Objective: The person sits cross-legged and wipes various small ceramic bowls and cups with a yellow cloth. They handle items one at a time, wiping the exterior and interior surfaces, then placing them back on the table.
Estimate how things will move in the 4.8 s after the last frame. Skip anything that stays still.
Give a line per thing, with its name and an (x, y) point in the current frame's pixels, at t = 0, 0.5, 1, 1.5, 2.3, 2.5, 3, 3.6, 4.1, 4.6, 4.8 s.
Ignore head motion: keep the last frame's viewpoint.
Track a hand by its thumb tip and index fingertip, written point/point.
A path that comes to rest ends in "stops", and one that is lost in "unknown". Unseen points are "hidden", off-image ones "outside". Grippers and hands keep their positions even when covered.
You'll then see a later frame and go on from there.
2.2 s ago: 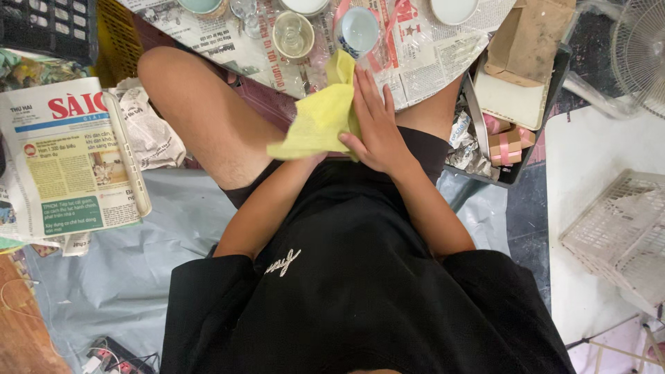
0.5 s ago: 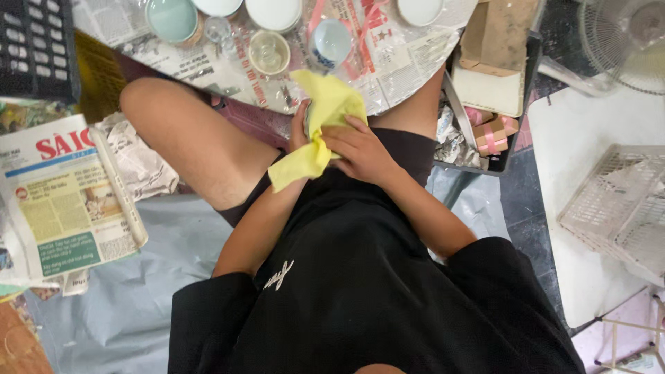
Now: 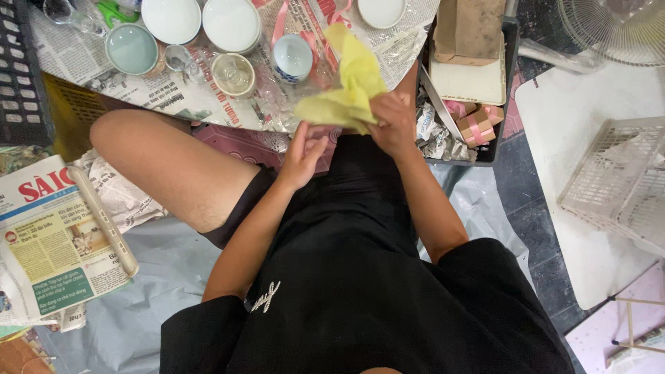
yellow cloth: (348, 88) (341, 64) (415, 60) (366, 82) (378, 66) (404, 64) (314, 159) (346, 122) (295, 138) (255, 177) (286, 161)
fluted blue-rimmed bowl: (304, 111) (320, 92) (336, 73) stops
small white saucer: (381, 8) (381, 8) (381, 8) (381, 8) outside outside (283, 162) (241, 185) (286, 175) (246, 163) (254, 163)
left hand: (323, 139)/(320, 120) (329, 144)/(333, 133) (329, 146)/(333, 139) (332, 148)/(336, 141) (329, 151)/(333, 139) (323, 146)/(327, 131) (287, 162)/(292, 118) (239, 164)/(273, 128) (284, 151)/(300, 134) (262, 152)/(265, 122) (277, 162)/(280, 134)
right hand: (357, 119)/(361, 108) (348, 99)/(352, 92) (437, 66)/(442, 61) (395, 52)/(394, 42) (403, 41)/(398, 42) (419, 50)/(414, 48) (323, 146)/(318, 139) (370, 98)/(360, 90) (314, 128)/(319, 111) (288, 199)/(270, 171) (305, 179)/(295, 152)

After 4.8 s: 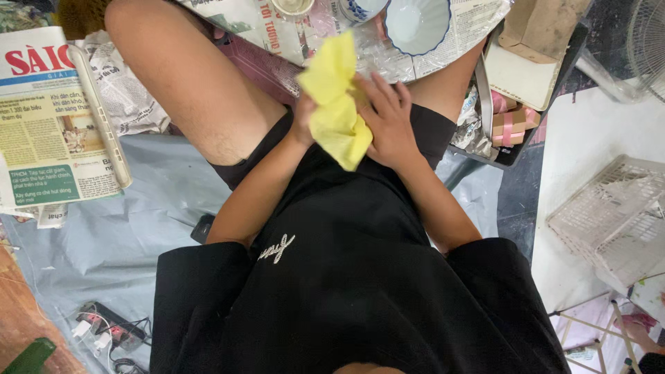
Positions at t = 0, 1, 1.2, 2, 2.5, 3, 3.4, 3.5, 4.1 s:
yellow cloth: (335, 101) (372, 79) (388, 83) (394, 85) (301, 113) (294, 93) (328, 95) (341, 83) (300, 82)
small white saucer: (323, 80) (335, 103) (325, 98) (337, 100) (311, 78) (309, 69) (332, 96) (340, 101) hidden
left hand: (323, 100)/(336, 69) (315, 84)/(335, 74) (306, 83)/(325, 66) (319, 88)/(344, 70) (281, 77)/(326, 54) (275, 76)/(325, 53) (292, 94)/(341, 59) (305, 90)/(344, 59) (294, 89)/(321, 67)
right hand: (348, 129)/(348, 94) (425, 104)/(421, 82) (443, 103)/(440, 84) (406, 81)/(405, 62) (326, 142)/(322, 104) (291, 158)/(294, 99) (369, 109)/(355, 85) (378, 102)/(368, 79) (307, 143)/(313, 85)

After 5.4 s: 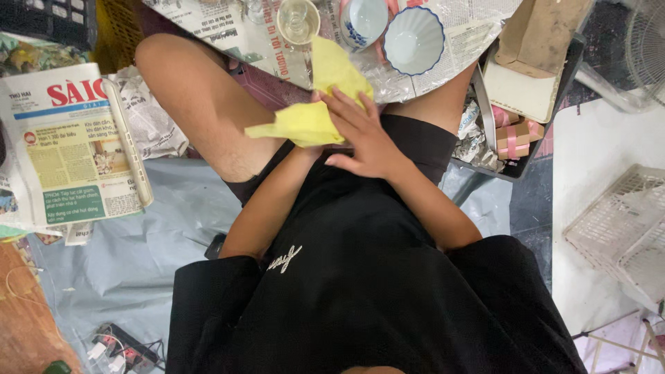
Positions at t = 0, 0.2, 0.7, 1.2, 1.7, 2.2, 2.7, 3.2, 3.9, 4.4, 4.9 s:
yellow cloth: (320, 104) (340, 109) (349, 105) (338, 124) (333, 128) (357, 128) (361, 130) (361, 112) (364, 107) (367, 121) (363, 116)
small white saucer: hidden (336, 111) (335, 113) (330, 108) (338, 113) (346, 118) (354, 123) hidden hidden hidden hidden
left hand: (312, 95)/(343, 85) (330, 95)/(358, 89) (319, 95)/(342, 85) (343, 99)/(341, 83) (320, 101)/(344, 93) (337, 110)/(353, 97) (349, 116)/(355, 107) (336, 108)/(358, 108) (326, 108)/(312, 77) (348, 121)/(358, 104) (351, 116)/(353, 109)
right hand: (325, 163)/(324, 107) (346, 154)/(339, 125) (370, 152)/(368, 135) (380, 136)/(361, 120) (349, 143)/(354, 114) (404, 101)/(408, 99) (376, 122)/(386, 105) (381, 123)/(381, 104) (384, 122)/(382, 112) (379, 125)/(381, 99) (383, 117)/(382, 100)

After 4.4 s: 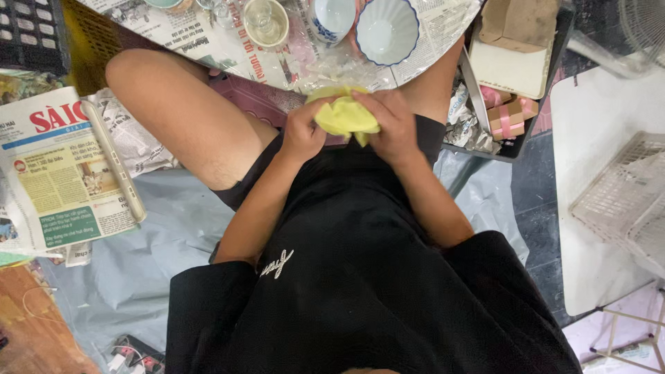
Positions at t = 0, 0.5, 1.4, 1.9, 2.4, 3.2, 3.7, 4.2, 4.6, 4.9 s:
yellow cloth: (345, 114) (342, 108) (352, 107) (349, 114) (347, 110) (342, 102) (353, 105) (336, 101) stops
left hand: (327, 115)/(335, 98) (331, 109)/(332, 102) (335, 108)/(336, 101) (335, 108)/(331, 102) (330, 109)/(328, 94) (323, 103)/(324, 84) (337, 121)/(328, 80) (329, 102)/(325, 82) (324, 103)/(327, 87) (323, 100)/(317, 88)
right hand: (358, 117)/(354, 91) (363, 107)/(360, 89) (361, 109)/(394, 73) (366, 102)/(361, 99) (352, 110)/(358, 99) (368, 107)/(361, 100) (371, 98)/(363, 87) (356, 108)/(356, 98) (360, 105)/(352, 95) (363, 105)/(360, 92)

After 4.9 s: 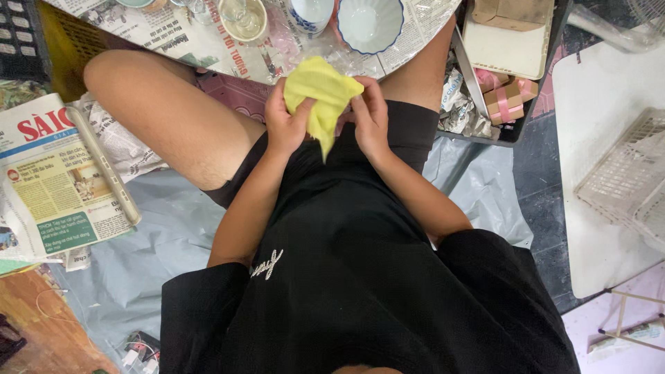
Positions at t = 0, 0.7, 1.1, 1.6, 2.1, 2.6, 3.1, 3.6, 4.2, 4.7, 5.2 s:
yellow cloth: (320, 98) (333, 118) (327, 112) (326, 117) (327, 105) (325, 103) (337, 37) (330, 38) (323, 45) (322, 41) (329, 50)
left hand: (310, 96)/(304, 83) (322, 106)/(311, 99) (316, 103)/(309, 97) (316, 99)/(313, 90) (316, 99)/(317, 81) (312, 91)/(311, 71) (305, 40)/(305, 16) (305, 38)/(300, 19) (303, 44)/(301, 31) (290, 35)/(299, 15) (305, 48)/(310, 34)
right hand: (352, 98)/(349, 85) (350, 102)/(349, 100) (340, 110)/(337, 97) (342, 106)/(330, 107) (334, 111)/(339, 105) (342, 99)/(343, 82) (359, 40)/(372, 33) (358, 46)/(351, 24) (347, 51)/(348, 32) (346, 60)/(341, 34) (345, 47)/(355, 35)

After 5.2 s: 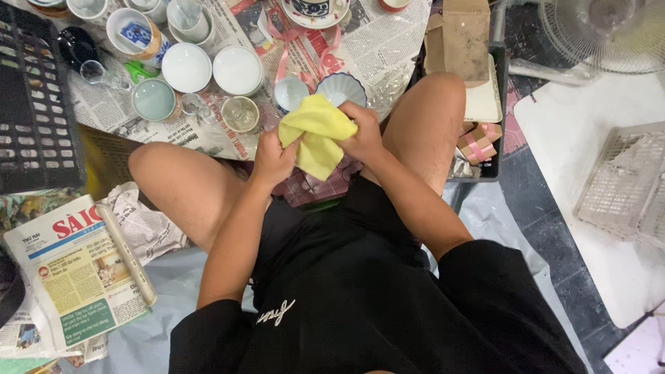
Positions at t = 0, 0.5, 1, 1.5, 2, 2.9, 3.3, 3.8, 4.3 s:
yellow cloth: (316, 132) (299, 127) (308, 120) (307, 133) (316, 129) (313, 132) stops
left hand: (298, 134)/(301, 124) (291, 129)/(291, 115) (298, 124)/(294, 106) (292, 126)/(286, 113) (296, 125)/(297, 109) (299, 134)/(297, 123) (297, 132)/(294, 120) (297, 132)/(295, 130) (303, 138)/(299, 138)
right hand: (327, 128)/(333, 119) (313, 141)/(318, 103) (329, 116)/(336, 85) (319, 132)/(329, 127) (321, 127)/(322, 100) (330, 121)/(326, 113) (325, 130)/(322, 123) (317, 135)/(315, 123) (331, 129)/(324, 124)

